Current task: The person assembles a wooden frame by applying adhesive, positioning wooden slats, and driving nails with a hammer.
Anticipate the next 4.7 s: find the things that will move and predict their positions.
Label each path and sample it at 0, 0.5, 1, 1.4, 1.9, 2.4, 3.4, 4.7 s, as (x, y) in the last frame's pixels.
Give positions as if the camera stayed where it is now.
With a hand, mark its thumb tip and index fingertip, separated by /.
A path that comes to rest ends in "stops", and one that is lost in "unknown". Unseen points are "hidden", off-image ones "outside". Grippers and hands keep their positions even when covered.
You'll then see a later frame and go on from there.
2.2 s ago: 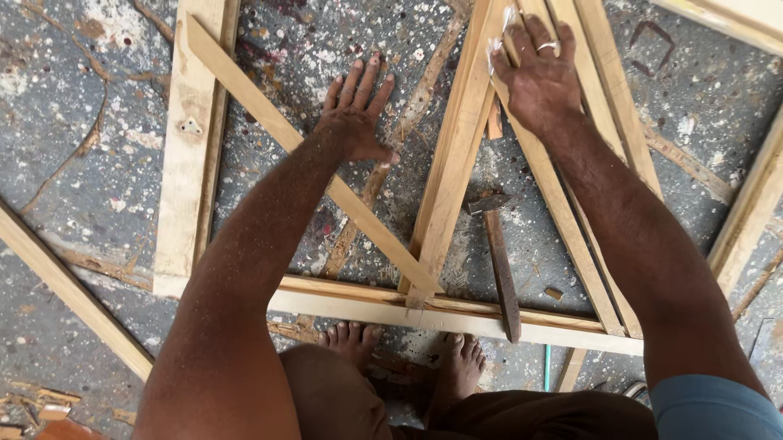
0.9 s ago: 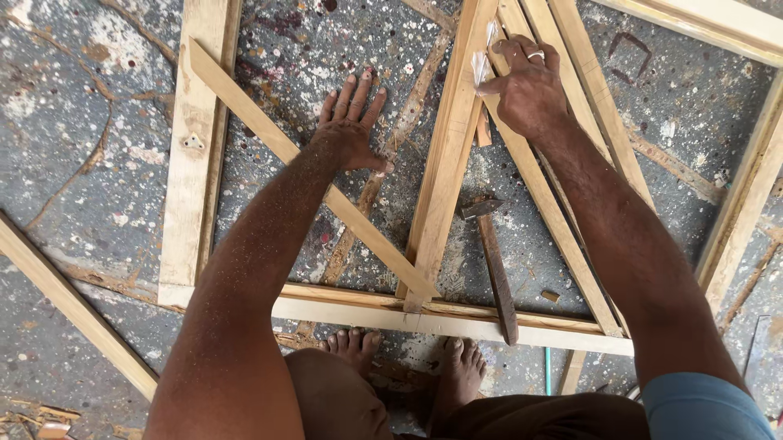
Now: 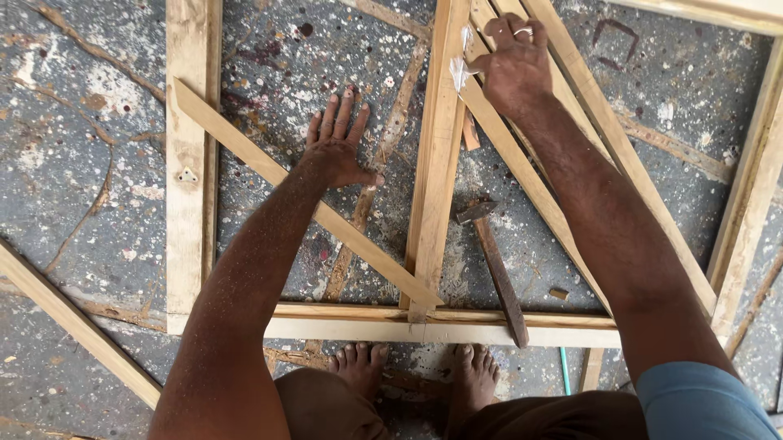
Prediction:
right hand: (498, 60)/(467, 56) (505, 21)/outside (502, 12)/(476, 1) (493, 14)/outside (494, 22)/outside (493, 23)/(461, 4) (483, 84)/(469, 62) (536, 207)/(518, 191)

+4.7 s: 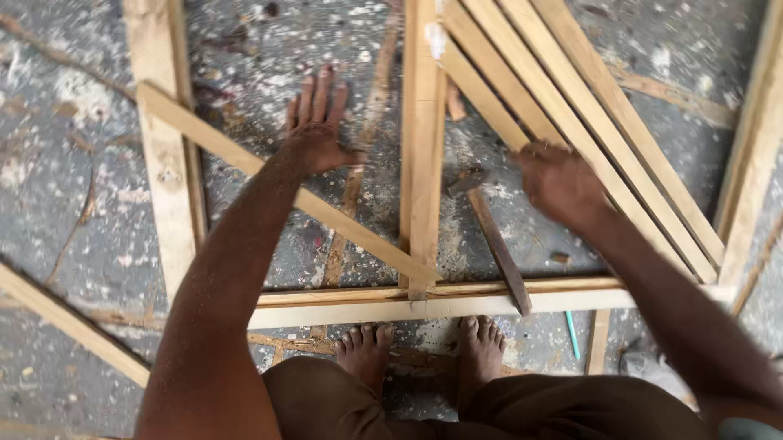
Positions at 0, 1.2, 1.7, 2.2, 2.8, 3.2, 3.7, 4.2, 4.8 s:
hammer with wooden handle: (494, 238) (477, 243) (502, 299) (541, 392) (519, 387) stops
small reddish wood block: (455, 101) (455, 101) (455, 101) (455, 101) (455, 101) (455, 101) (451, 98) (446, 102) (488, 242)
right hand: (530, 172)/(511, 156) (475, 280)/(485, 239) (508, 338)/(528, 299) (472, 329)/(476, 310) (545, 419)/(564, 402) (619, 289)/(621, 263) (454, 145)/(454, 108) (451, 119)/(458, 94) (497, 273)/(516, 261)

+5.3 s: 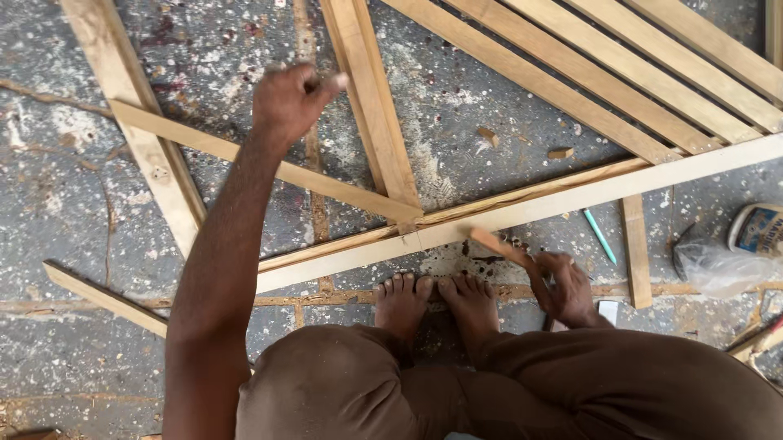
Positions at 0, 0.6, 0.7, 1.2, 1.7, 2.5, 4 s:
long wooden slat with angled ends: (267, 164) (267, 164) (267, 164) (267, 164) (267, 164) (265, 159) (465, 199)
short wooden slat offcut: (636, 248) (636, 248) (636, 248) (632, 221) (642, 247) (660, 296) (660, 296)
small wood chip: (559, 154) (559, 154) (559, 154) (559, 154) (559, 154) (515, 142) (593, 258)
left hand: (345, 79)/(315, 100) (370, 270)/(360, 229) (366, 266)/(361, 229) (358, 264)/(359, 236) (361, 262)/(359, 235) (301, 169)/(310, 147) (406, 144)/(419, 128)
right hand: (532, 265)/(542, 252) (556, 221)/(564, 180) (554, 213)/(554, 177) (623, 238)/(642, 220) (623, 213)/(628, 195) (514, 146)/(513, 123) (555, 305)/(539, 229)

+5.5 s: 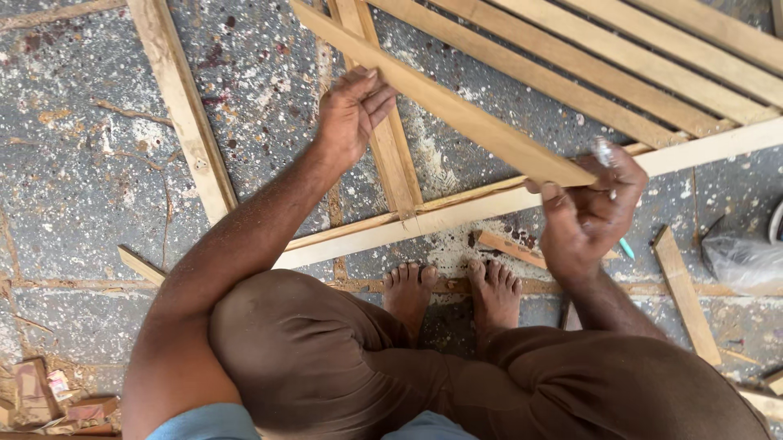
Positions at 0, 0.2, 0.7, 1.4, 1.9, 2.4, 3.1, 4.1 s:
long wooden slat with angled ends: (440, 101) (419, 79) (401, 15) (484, 106) (473, 105) (457, 90) (465, 91) (487, 101)
left hand: (372, 70)/(379, 73) (358, 42)/(361, 35) (435, 35)/(432, 11) (505, 141)/(516, 113) (479, 128)/(495, 95) (460, 118)/(477, 91) (459, 117)/(473, 91) (473, 112)/(484, 88)
right hand: (551, 181)/(601, 151) (550, 166)/(585, 135) (522, 194)/(525, 175) (580, 177)/(612, 148) (565, 175)/(590, 145) (599, 182)/(606, 169) (624, 176)/(651, 160) (641, 178)/(654, 163)

